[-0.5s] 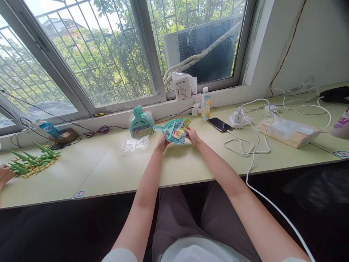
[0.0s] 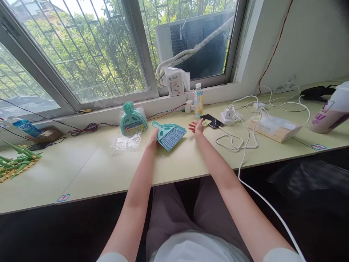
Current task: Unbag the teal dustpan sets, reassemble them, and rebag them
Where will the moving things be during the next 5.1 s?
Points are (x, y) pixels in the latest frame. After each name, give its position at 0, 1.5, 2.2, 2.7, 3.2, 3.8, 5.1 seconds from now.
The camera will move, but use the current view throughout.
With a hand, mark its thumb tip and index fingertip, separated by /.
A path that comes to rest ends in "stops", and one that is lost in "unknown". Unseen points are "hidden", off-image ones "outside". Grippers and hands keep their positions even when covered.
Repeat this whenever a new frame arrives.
teal dustpan: (168, 135) hidden (164, 139) (165, 139) (169, 140) (180, 141) (181, 141)
small teal brush with blue bristles: (171, 135) (192, 136) (189, 140) (189, 141) (185, 138) (181, 144) (180, 144)
right hand: (203, 117)/(191, 122) (192, 122)/(193, 126) (189, 128)/(187, 127) (184, 135)/(185, 132) (180, 131)/(180, 128) (174, 138)/(172, 135) (173, 138)/(172, 136)

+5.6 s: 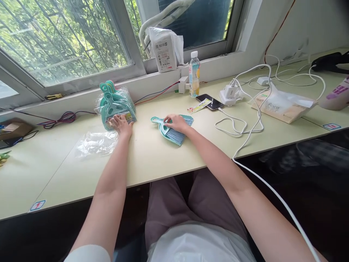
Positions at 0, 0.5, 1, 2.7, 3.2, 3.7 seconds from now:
teal dustpan: (174, 128) (175, 128) (175, 128) (169, 122) (174, 129) (176, 125)
small teal brush with blue bristles: (174, 132) (174, 131) (174, 132) (168, 123) (174, 132) (175, 130)
stack of bagged teal dustpan sets: (117, 108) (116, 108) (116, 108) (110, 103) stops
left hand: (132, 121)/(123, 115) (124, 127)/(126, 124) (120, 125)/(122, 122) (168, 155)/(174, 152) unknown
right hand: (165, 124)/(164, 122) (165, 124)/(164, 123) (165, 124)/(164, 123) (162, 125)/(161, 123) (164, 125)/(164, 122) (167, 120)/(167, 116)

